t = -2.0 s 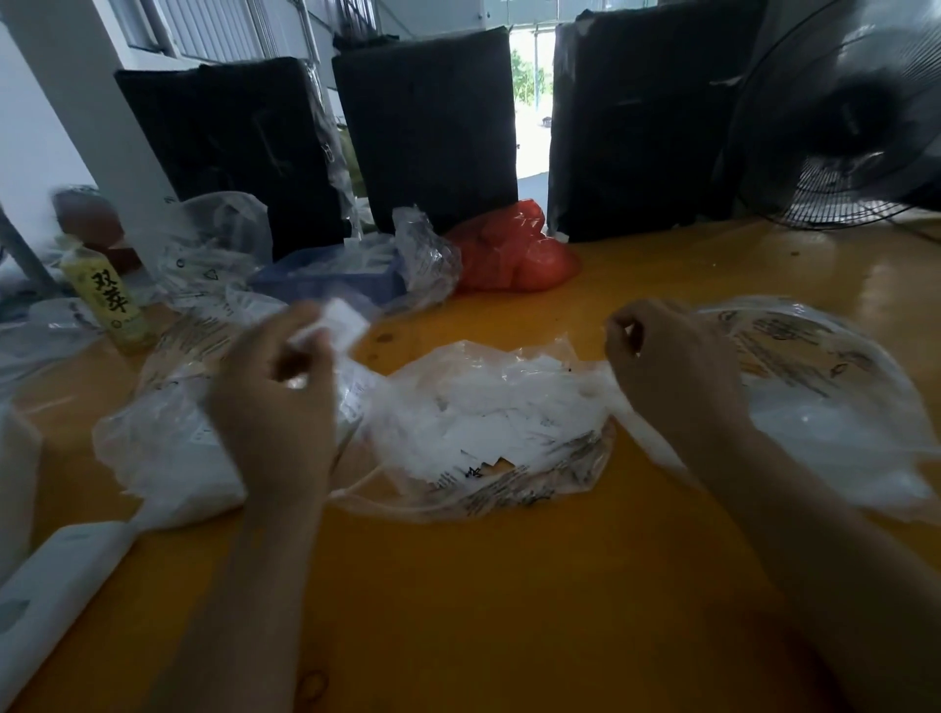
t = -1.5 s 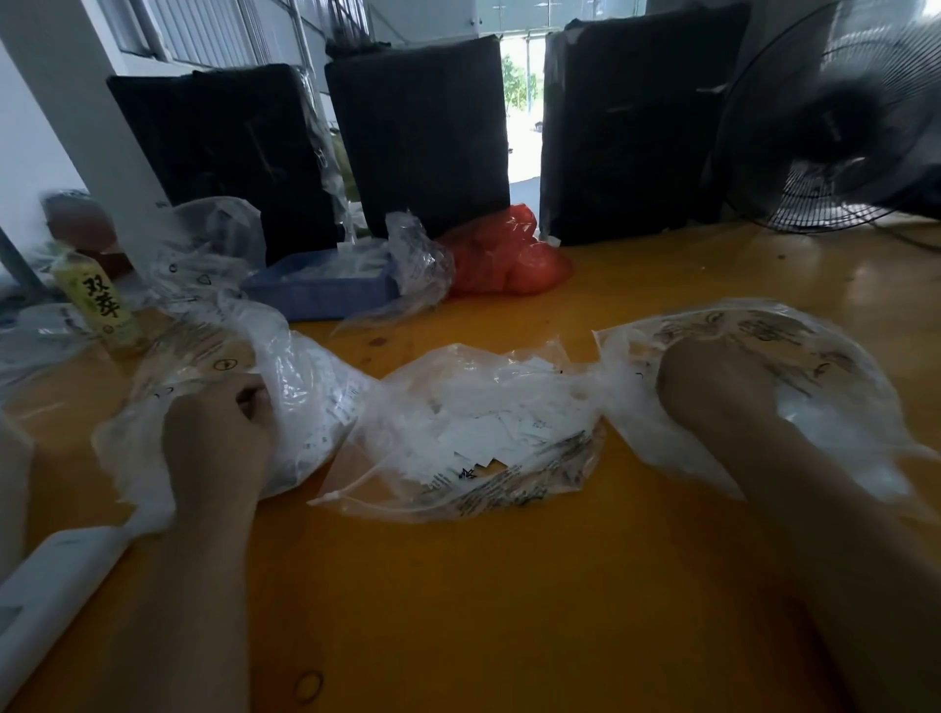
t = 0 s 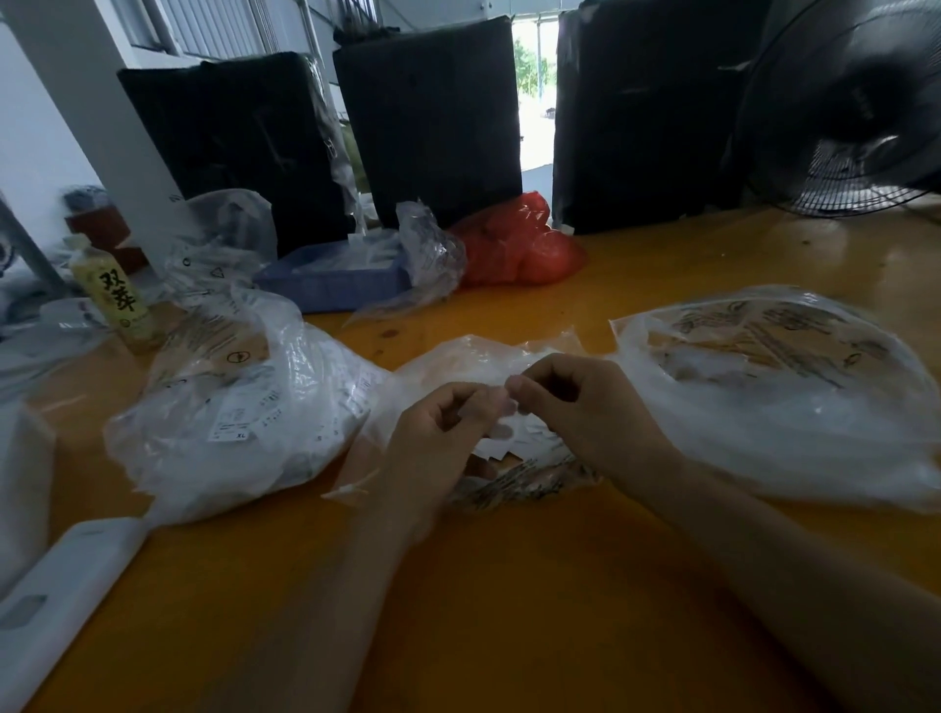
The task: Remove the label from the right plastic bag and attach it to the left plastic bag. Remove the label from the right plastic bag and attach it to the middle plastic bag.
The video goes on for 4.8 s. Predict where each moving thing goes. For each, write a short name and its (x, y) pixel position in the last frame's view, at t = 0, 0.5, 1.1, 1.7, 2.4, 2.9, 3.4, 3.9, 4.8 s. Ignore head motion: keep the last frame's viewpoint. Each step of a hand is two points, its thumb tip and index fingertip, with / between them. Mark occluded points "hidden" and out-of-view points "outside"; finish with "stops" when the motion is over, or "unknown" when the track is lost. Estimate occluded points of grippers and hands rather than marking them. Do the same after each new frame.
small white printed label: hidden hidden (509, 386) (520, 415) (534, 400) (526, 395) (504, 411) (509, 424) (482, 373)
left hand: (495, 385)/(505, 395) (451, 396)/(446, 377) (456, 399)/(455, 381) (475, 398)/(477, 390) (472, 396)/(478, 390) (473, 393)/(477, 388) (482, 397)/(481, 388) (494, 399)/(495, 392) (453, 381)/(448, 350)
right hand: (512, 379)/(516, 401) (491, 450)/(489, 404) (514, 383)/(521, 398) (533, 366)/(535, 399) (535, 366)/(520, 372) (525, 383)/(514, 363) (516, 401)/(495, 377) (506, 398)/(517, 381) (530, 370)/(534, 357)

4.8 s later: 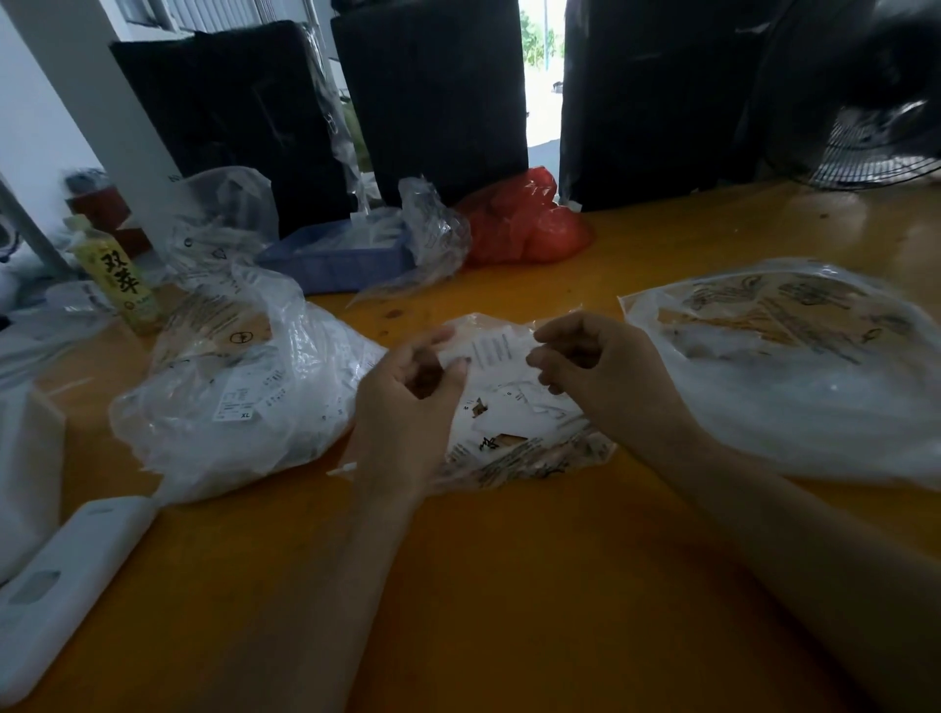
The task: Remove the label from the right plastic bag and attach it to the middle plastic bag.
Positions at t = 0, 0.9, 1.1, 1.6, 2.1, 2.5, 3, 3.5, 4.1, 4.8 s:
small white printed label: hidden hidden hidden hidden hidden hidden (537, 347) (528, 353) (558, 331) (542, 350)
left hand: (459, 360)/(453, 327) (255, 339)/(259, 312) (367, 323)/(366, 307) (512, 374)/(520, 378) (479, 367)/(487, 375) (458, 365)/(457, 365) (481, 374)/(487, 370) (484, 376)/(489, 370) (505, 380)/(506, 371) (511, 386)/(519, 379)
right hand: (537, 348)/(541, 335) (727, 325)/(716, 348) (643, 294)/(647, 298) (526, 342)/(532, 367) (507, 376)/(530, 384) (514, 413)/(518, 402) (550, 340)/(534, 351) (544, 358)/(536, 355) (542, 340)/(542, 330) (529, 356)/(536, 350)

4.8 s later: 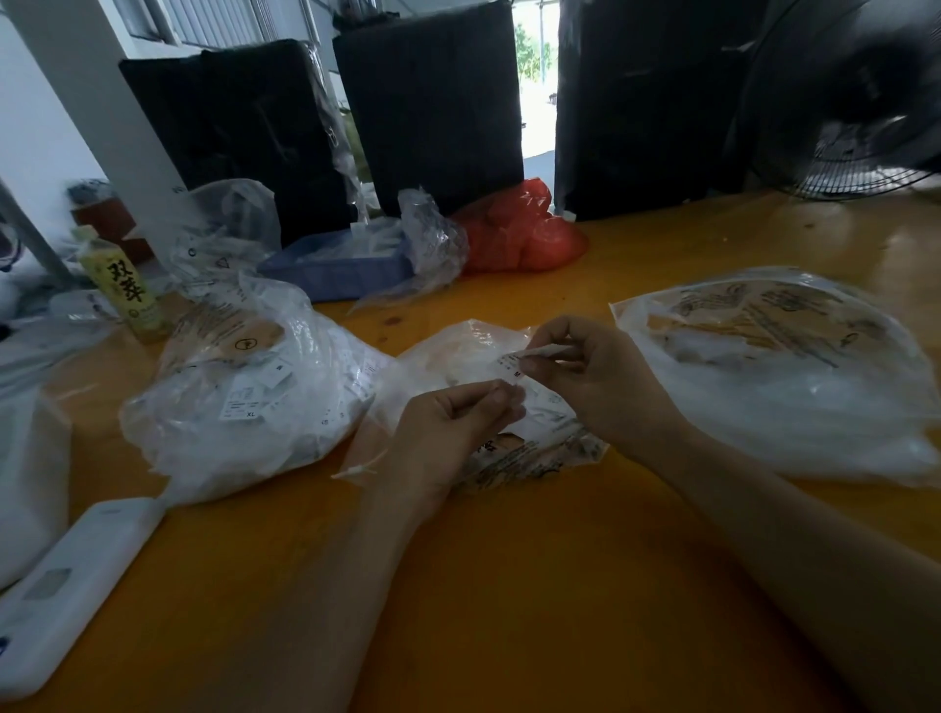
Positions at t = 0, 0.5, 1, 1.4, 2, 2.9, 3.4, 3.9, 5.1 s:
small white printed label: (535, 354) (520, 373) (505, 411) (502, 429) (496, 442) hidden hidden hidden hidden
left hand: (505, 389)/(513, 382) (496, 388)/(497, 380) (490, 386)/(494, 385) (491, 397)/(490, 392) (497, 398)/(495, 397) (251, 379)/(260, 374) (257, 339)/(267, 307) (507, 363)/(505, 359) (487, 390)/(481, 388)
right hand: (523, 360)/(529, 355) (522, 374)/(517, 365) (527, 380)/(523, 368) (528, 398)/(526, 393) (506, 404)/(513, 402) (732, 376)/(722, 387) (734, 353)/(738, 370) (515, 356)/(519, 319) (533, 387)/(534, 387)

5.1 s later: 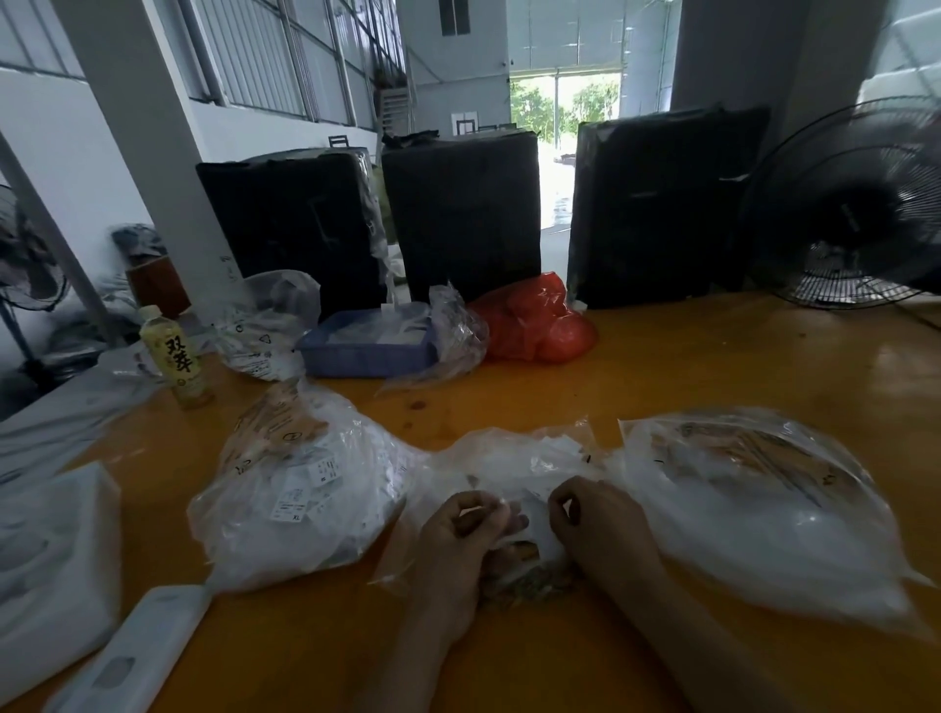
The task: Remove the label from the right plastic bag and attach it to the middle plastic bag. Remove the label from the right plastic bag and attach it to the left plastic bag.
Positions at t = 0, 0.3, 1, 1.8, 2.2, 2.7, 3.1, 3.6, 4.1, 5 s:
small white printed label: hidden hidden (551, 479) (549, 470) (570, 479) (541, 501) (542, 506) (545, 505) (542, 518) (544, 508)
left hand: (510, 509)/(503, 502) (488, 502)/(497, 496) (501, 509)/(504, 498) (510, 513)/(509, 499) (524, 513)/(513, 498) (524, 510)/(512, 494) (519, 513)/(516, 503) (528, 518)/(522, 501) (517, 513)/(520, 501) (518, 519)/(514, 498)
right hand: (549, 500)/(549, 498) (546, 499)/(546, 502) (552, 496)/(555, 470) (557, 492)/(557, 473) (562, 481)/(566, 478) (561, 490)/(555, 481) (568, 493)/(555, 482) (566, 486)/(555, 477) (560, 498)/(547, 495) (567, 490)/(555, 481)

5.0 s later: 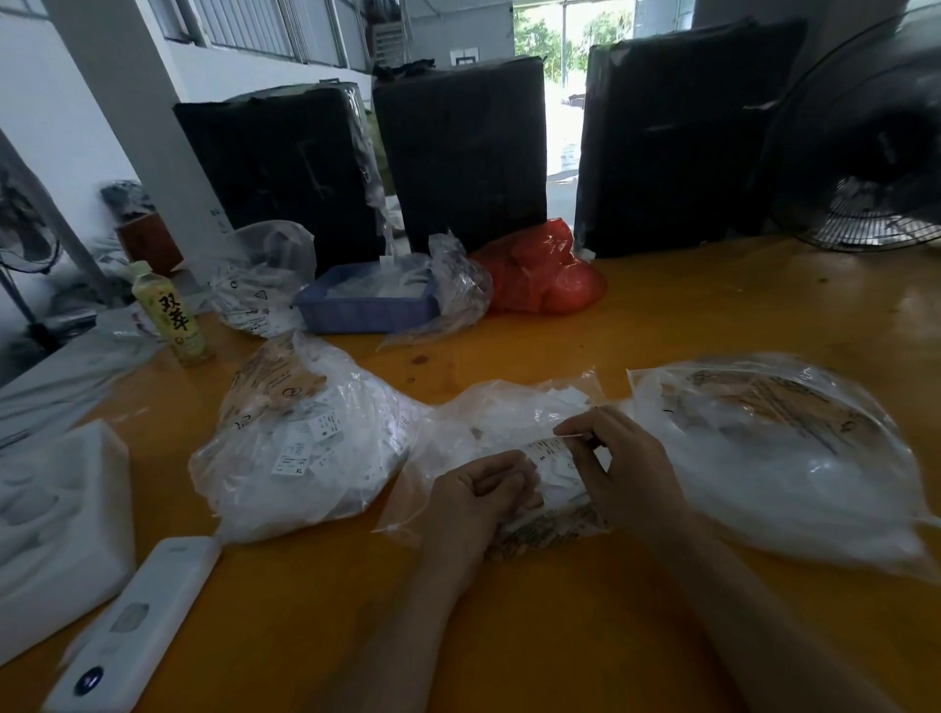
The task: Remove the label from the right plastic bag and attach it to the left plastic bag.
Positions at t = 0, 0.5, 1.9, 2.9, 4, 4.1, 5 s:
left hand: (523, 470)/(519, 449) (523, 466)/(523, 450) (343, 408)/(355, 425) (530, 455)/(537, 452) (484, 461)/(490, 462) (487, 463)/(489, 463) (493, 456)/(496, 458)
right hand: (574, 440)/(562, 431) (556, 453)/(548, 426) (714, 452)/(703, 462) (569, 439)/(578, 441) (599, 468)/(586, 466) (719, 406)/(705, 419) (519, 447)/(521, 463)

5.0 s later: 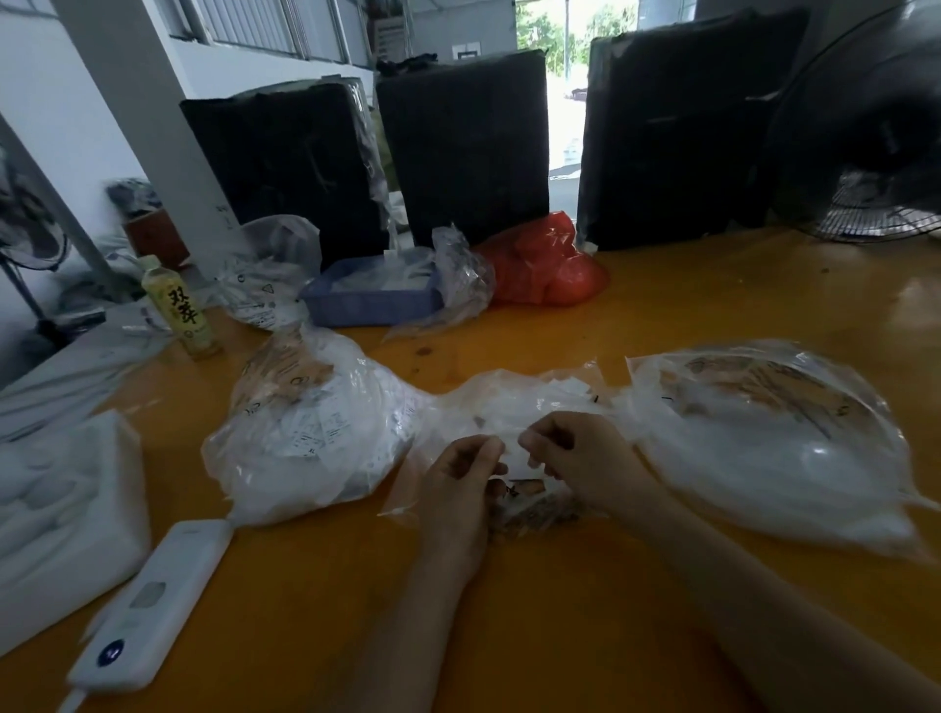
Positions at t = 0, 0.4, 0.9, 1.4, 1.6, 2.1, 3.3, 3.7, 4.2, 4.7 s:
small white printed label: hidden hidden hidden (573, 419) (570, 409) (575, 411) (555, 471) (545, 465) (522, 461) (511, 458)
left hand: (497, 440)/(499, 442) (511, 442)/(511, 440) (487, 444)/(484, 432) (501, 447)/(496, 438) (496, 441)/(495, 437) (502, 442)/(509, 436) (523, 446)/(522, 439) (527, 448)/(529, 439) (518, 444)/(518, 432) (510, 444)/(512, 428)
right hand: (522, 431)/(524, 446) (528, 430)/(523, 418) (538, 457)/(539, 438) (565, 410)/(569, 411) (564, 421)/(576, 408) (569, 413)/(570, 424) (552, 448)/(546, 440) (546, 437)/(540, 408) (533, 448)/(532, 436) (543, 436)/(543, 421)

